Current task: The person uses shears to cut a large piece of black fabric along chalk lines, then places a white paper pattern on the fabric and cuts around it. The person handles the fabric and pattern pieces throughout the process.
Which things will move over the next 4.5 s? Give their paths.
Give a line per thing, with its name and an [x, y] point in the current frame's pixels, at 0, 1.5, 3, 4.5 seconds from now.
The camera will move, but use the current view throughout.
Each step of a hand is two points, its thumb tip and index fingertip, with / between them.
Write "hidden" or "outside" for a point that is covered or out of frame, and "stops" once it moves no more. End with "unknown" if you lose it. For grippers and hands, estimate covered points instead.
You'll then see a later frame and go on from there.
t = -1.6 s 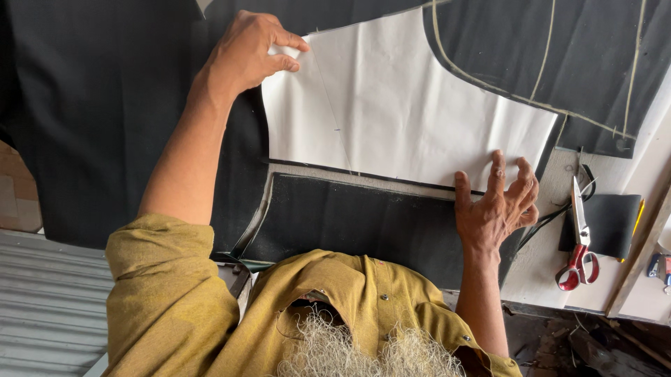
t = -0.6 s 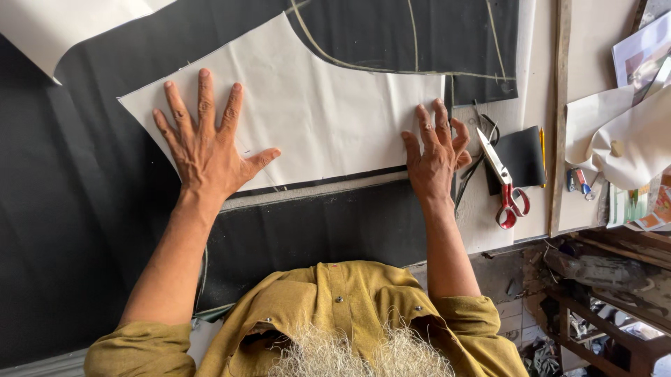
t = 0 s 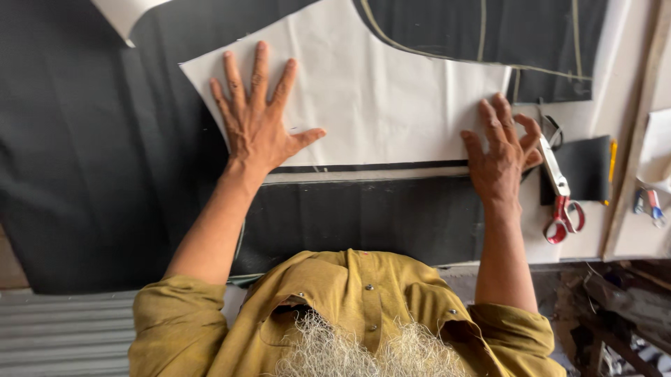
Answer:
left hand: [328, 135]/[293, 61] [327, 136]/[295, 64] [323, 138]/[291, 62] [342, 126]/[309, 59]
right hand: [463, 134]/[484, 105] [461, 133]/[484, 109] [458, 123]/[487, 95] [391, 118]/[441, 71]

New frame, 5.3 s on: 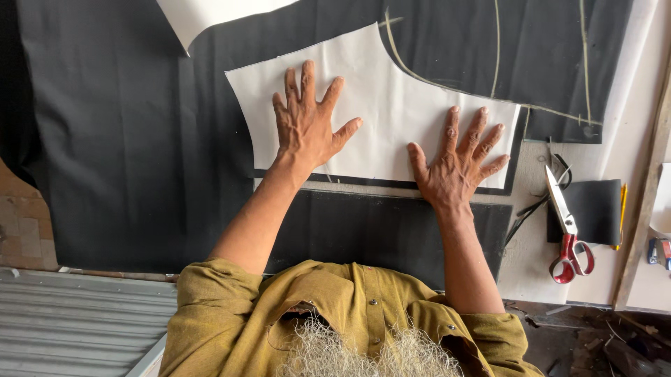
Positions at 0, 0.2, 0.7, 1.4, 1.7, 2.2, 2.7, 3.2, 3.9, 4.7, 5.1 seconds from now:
white paper pattern piece: [369, 115] [374, 113] [371, 113] [369, 115] [364, 116] [363, 116] [381, 130] [377, 127] [367, 122] [362, 123] [366, 118]
left hand: [359, 122]/[338, 78] [357, 123]/[339, 76] [372, 133]/[355, 78] [449, 123]/[460, 98] [463, 136]/[477, 98] [431, 123]/[444, 79] [334, 149]/[335, 119] [258, 162]/[264, 131] [288, 178]/[295, 160] [266, 177]/[287, 168] [282, 175]/[284, 160]
right hand: [410, 146]/[455, 110] [410, 146]/[455, 110] [406, 141]/[455, 104] [431, 126]/[469, 90] [452, 139]/[481, 90] [438, 150]/[461, 100] [394, 213]/[393, 191] [390, 216]/[403, 191] [389, 197]/[396, 183] [407, 196]/[406, 184] [397, 195]/[404, 182]

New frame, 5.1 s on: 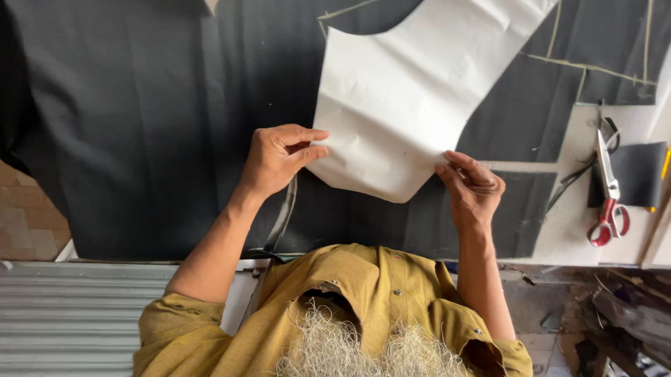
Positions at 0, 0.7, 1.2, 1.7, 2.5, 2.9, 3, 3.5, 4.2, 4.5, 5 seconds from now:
white paper pattern piece: [414, 84] [408, 83] [416, 85] [432, 80] [449, 28] [421, 50] [422, 53] [429, 50] [429, 48] [389, 46] [427, 71]
left hand: [324, 150]/[326, 134] [321, 137]/[321, 121] [328, 133]/[325, 119] [332, 134]/[332, 120] [328, 37]/[327, 49] [309, 98]/[298, 113] [314, 109]/[317, 97] [322, 138]/[382, 116] [288, 131]/[304, 96] [273, 126]/[270, 79] [386, 130]/[402, 82]
right hand: [441, 167]/[449, 153] [451, 165]/[458, 150] [448, 159]/[452, 154] [454, 155]/[457, 150] [498, 95]/[488, 93] [428, 144]/[420, 132] [427, 148]/[418, 132] [415, 162]/[403, 129] [426, 169]/[429, 139] [480, 139]/[480, 117] [421, 108]/[446, 59]

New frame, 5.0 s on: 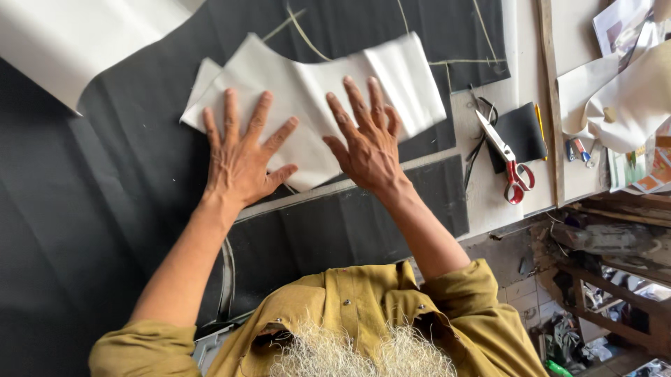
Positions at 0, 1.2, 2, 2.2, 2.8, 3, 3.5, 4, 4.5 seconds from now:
white paper pattern piece: [315, 105] [329, 116] [321, 115] [328, 119] [326, 116] [326, 117] [325, 115] [323, 110] [320, 109]
right hand: [322, 138]/[325, 92] [357, 128]/[384, 86] [350, 126]/[378, 83] [348, 127]/[376, 85] [346, 127]/[376, 84] [347, 128]/[376, 85] [345, 126]/[376, 82] [344, 120]/[375, 77] [344, 120]/[375, 77]

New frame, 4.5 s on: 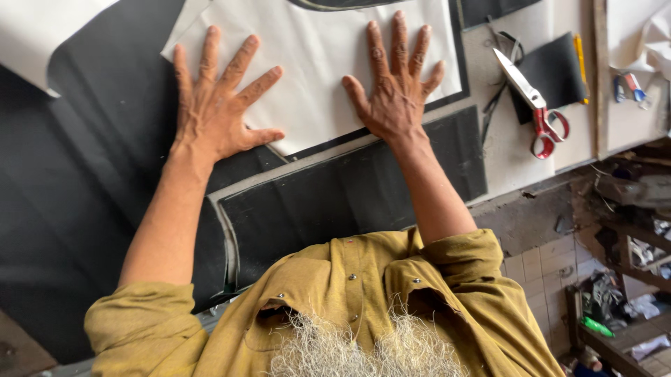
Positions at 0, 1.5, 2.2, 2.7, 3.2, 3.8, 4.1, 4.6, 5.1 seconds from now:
white paper pattern piece: [309, 65] [316, 68] [318, 70] [318, 70] [307, 69] [302, 65] stops
red-handled tailor's shears: [537, 103] [537, 103] [537, 103] [537, 103] [537, 103] [527, 105] [512, 143] [455, 155] [469, 145]
left hand: [285, 138]/[282, 70] [324, 83]/[301, 25] [315, 105]/[283, 40] [313, 105]/[283, 41] [406, 38]/[405, 12] [415, 89]/[406, 27] stops
right hand: [337, 76]/[370, 20] [347, 72]/[374, 12] [348, 73]/[374, 11] [347, 72]/[374, 12] [348, 76]/[385, 10] [533, 142]/[546, 124] [508, 181]/[507, 185] [486, 173]/[459, 199] [470, 167]/[469, 185]

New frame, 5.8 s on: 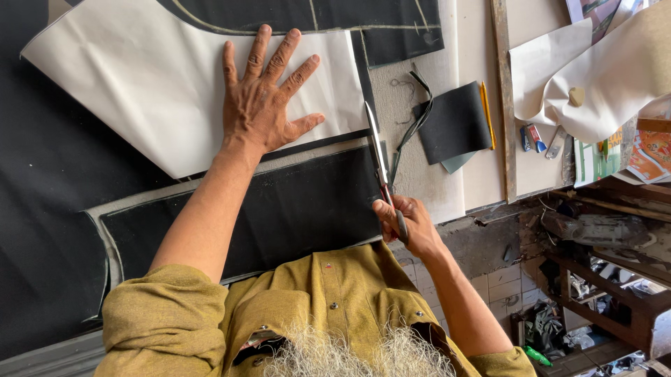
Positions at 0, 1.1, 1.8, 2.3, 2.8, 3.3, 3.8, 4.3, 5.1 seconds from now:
red-handled tailor's shears: [384, 180] [374, 135] [371, 113] [374, 115] [461, 117] [468, 99] [468, 99] [468, 99] [452, 118]
thin black fabric strip with green underside: hidden [376, 94] [376, 94] [376, 94] [376, 94] [381, 77] outside stops
thin black fabric strip with green underside: hidden hidden hidden hidden hidden [370, 100] [363, 87] [364, 82] [392, 24]
right hand: [378, 205]/[386, 222] [362, 157]/[374, 182] [357, 135]/[370, 163] [356, 138]/[372, 163] [421, 154]/[442, 141] [355, 53]/[363, 38] [370, 117]/[386, 111] [380, 120]/[386, 122] [436, 172]/[455, 158]

